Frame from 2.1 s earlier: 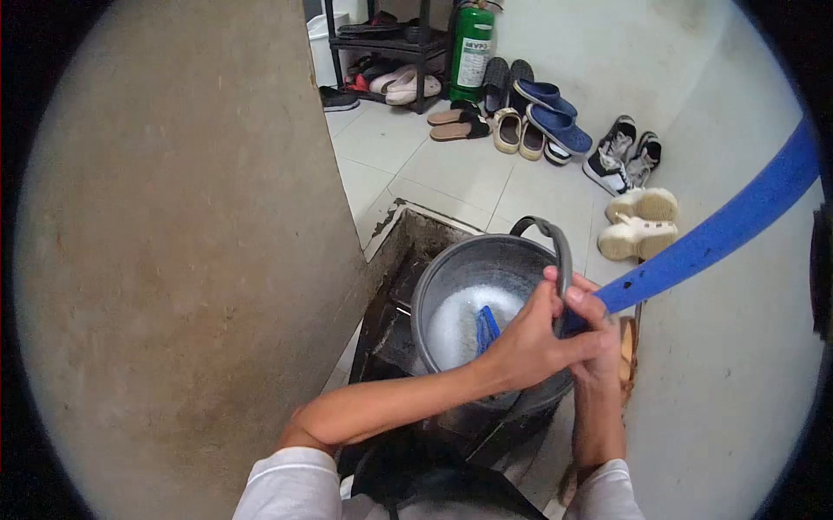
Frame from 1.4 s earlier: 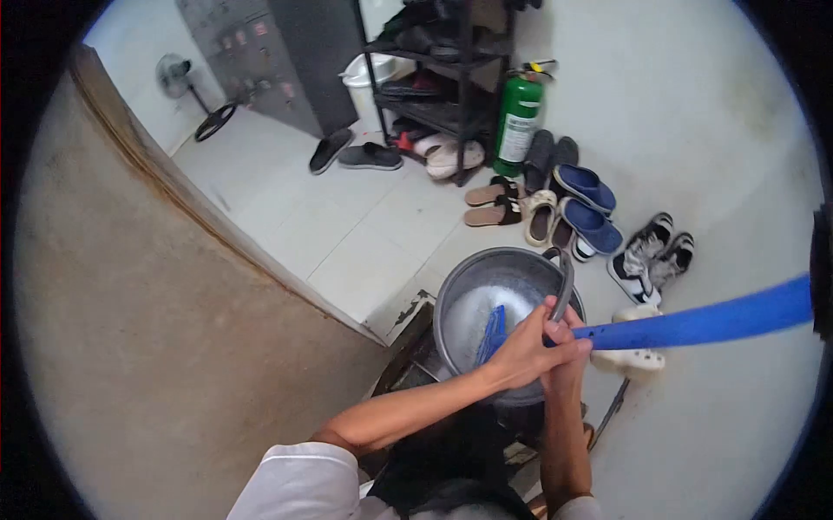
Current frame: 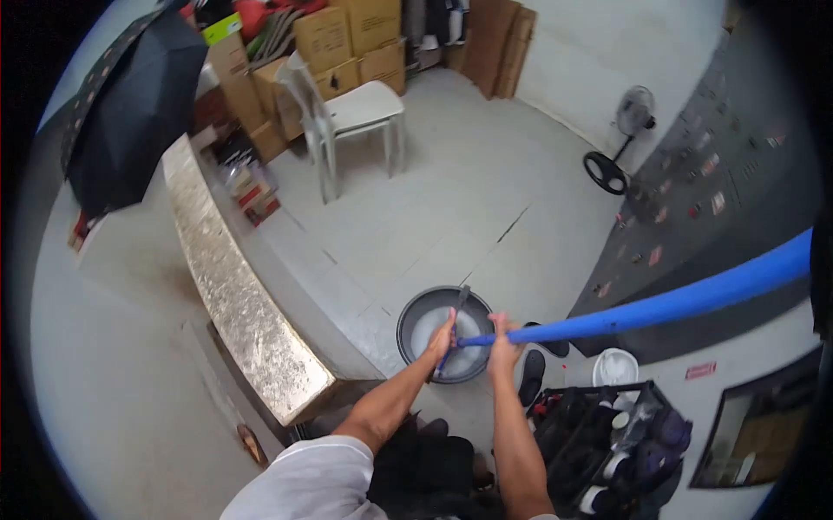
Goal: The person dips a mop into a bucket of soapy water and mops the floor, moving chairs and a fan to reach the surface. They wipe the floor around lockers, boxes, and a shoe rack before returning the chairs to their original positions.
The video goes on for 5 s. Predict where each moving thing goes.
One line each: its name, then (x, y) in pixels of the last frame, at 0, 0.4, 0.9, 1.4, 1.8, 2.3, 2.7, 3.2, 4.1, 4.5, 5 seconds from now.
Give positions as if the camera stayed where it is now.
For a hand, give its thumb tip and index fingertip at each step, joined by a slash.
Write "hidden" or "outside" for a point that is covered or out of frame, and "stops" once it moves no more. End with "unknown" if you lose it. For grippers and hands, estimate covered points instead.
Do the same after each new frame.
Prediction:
gray plastic bucket: (440, 334) (416, 297) (386, 291) stops
blue-handled string mop: (547, 333) (526, 243) (474, 202) (445, 159) hidden hidden hidden (399, 162) (424, 145) (405, 118) (409, 109)
left hand: (450, 306)/(461, 329) (424, 266)/(425, 278) (380, 271)/(381, 279) (361, 281)/(347, 282) (467, 207)/(458, 204) (443, 183)/(425, 176) (404, 172)/(385, 168) (311, 243)/(300, 244) (431, 198)/(425, 212) (442, 129)/(440, 147) (442, 105)/(438, 127)
right hand: (505, 311)/(498, 319) (495, 225)/(501, 239) (451, 200)/(454, 207) (471, 130)/(477, 144) (475, 84)/(490, 93) (452, 67)/(472, 77) (415, 116)/(434, 123) (376, 171)/(392, 175) outside/(474, 9) unknown

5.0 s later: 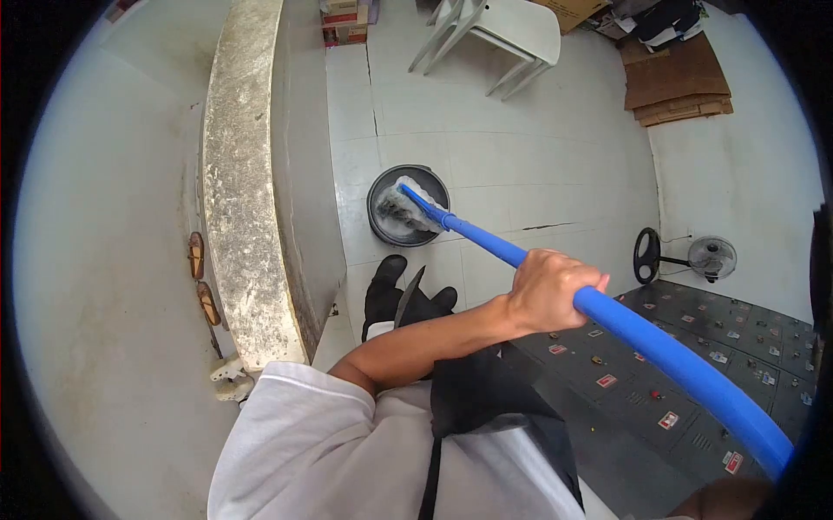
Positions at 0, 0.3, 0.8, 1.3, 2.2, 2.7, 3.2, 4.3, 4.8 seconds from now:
blue-handled string mop: (579, 298) (585, 308) (587, 330) (591, 345) (514, 429) outside outside hidden (692, 417)
left hand: (607, 277)/(580, 292) (611, 285)/(580, 299) (615, 308)/(589, 317) (619, 321)/(587, 332) (573, 385)/(544, 387) (504, 458)/(477, 460) (471, 485)/(444, 484) unknown

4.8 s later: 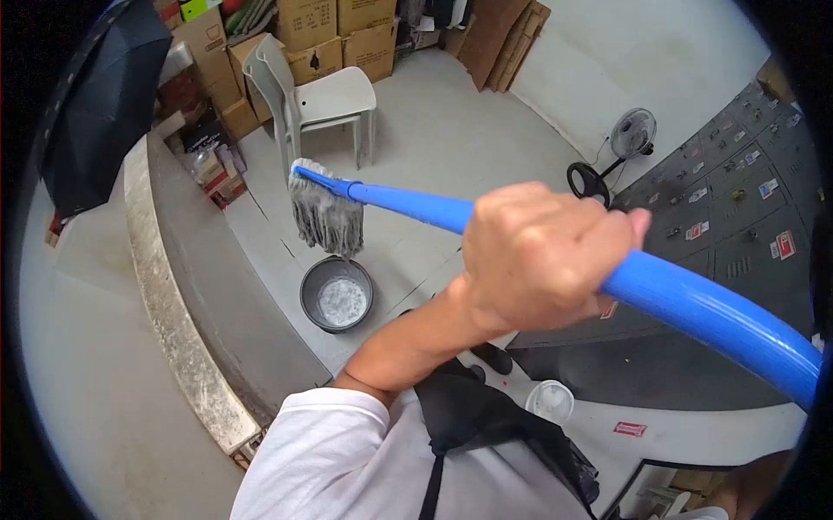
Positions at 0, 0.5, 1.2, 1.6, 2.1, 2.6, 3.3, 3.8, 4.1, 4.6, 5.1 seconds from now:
blue-handled string mop: (534, 237) (549, 134) (615, 110) (578, 66) (541, 30) (542, 43) (582, 98) (538, 61) (513, 47) (551, 73) (533, 56)
left hand: (623, 219)/(588, 251) (527, 153)/(519, 163) (612, 146)/(608, 146) (577, 104)/(574, 103) (524, 56)/(523, 54) (534, 66)/(529, 64) (566, 118)/(564, 116) (520, 76)/(519, 74) (500, 57)/(500, 53) (552, 89)/(544, 86) unknown

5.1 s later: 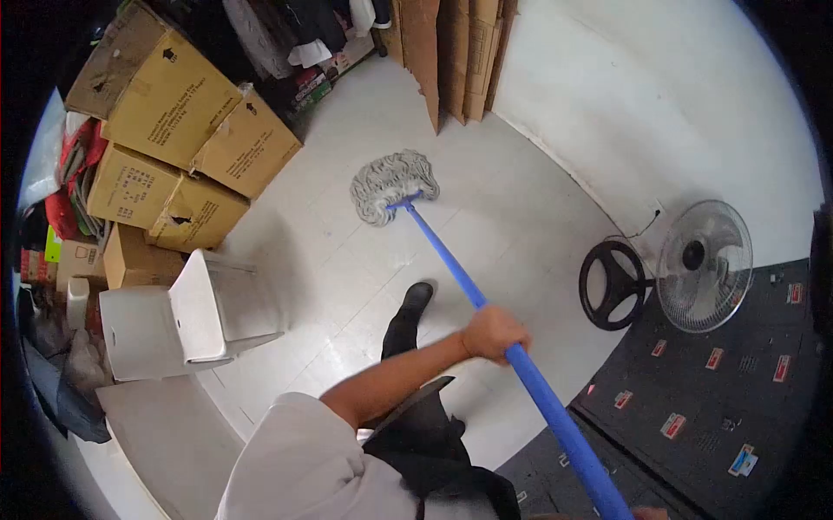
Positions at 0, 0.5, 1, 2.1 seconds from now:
blue-handled string mop: (433, 184) (420, 104) (476, 183) (550, 204)

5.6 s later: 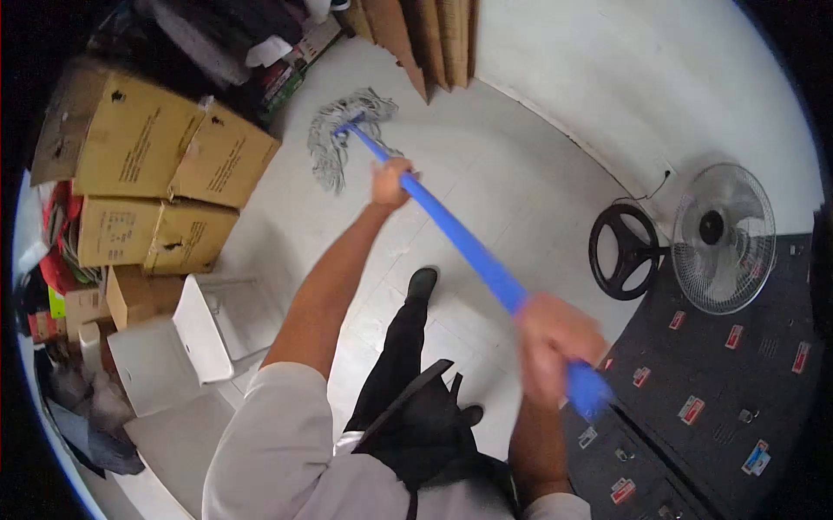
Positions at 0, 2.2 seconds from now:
blue-handled string mop: (442, 218) (618, 418)
left hand: (425, 179)/(415, 175) (584, 356)/(586, 346)
right hand: (548, 352)/(553, 356) outside

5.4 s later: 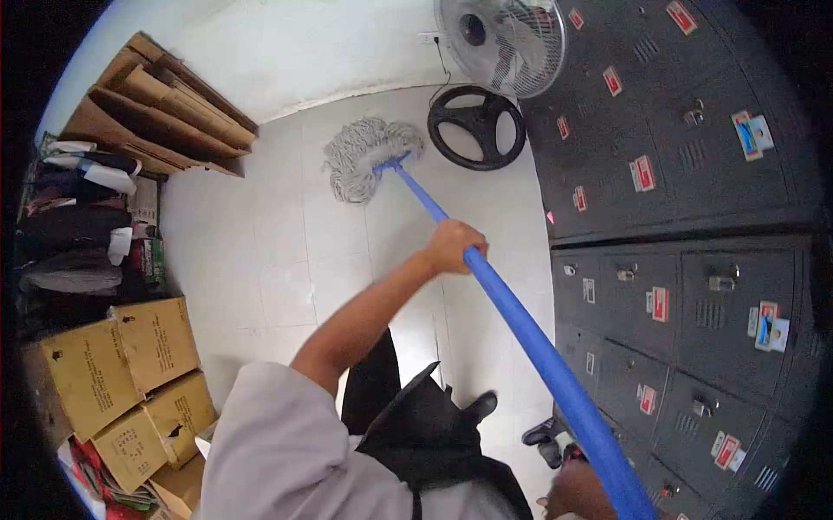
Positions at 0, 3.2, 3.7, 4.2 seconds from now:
left hand: (484, 258)/(480, 252) (465, 220)/(455, 208) unknown

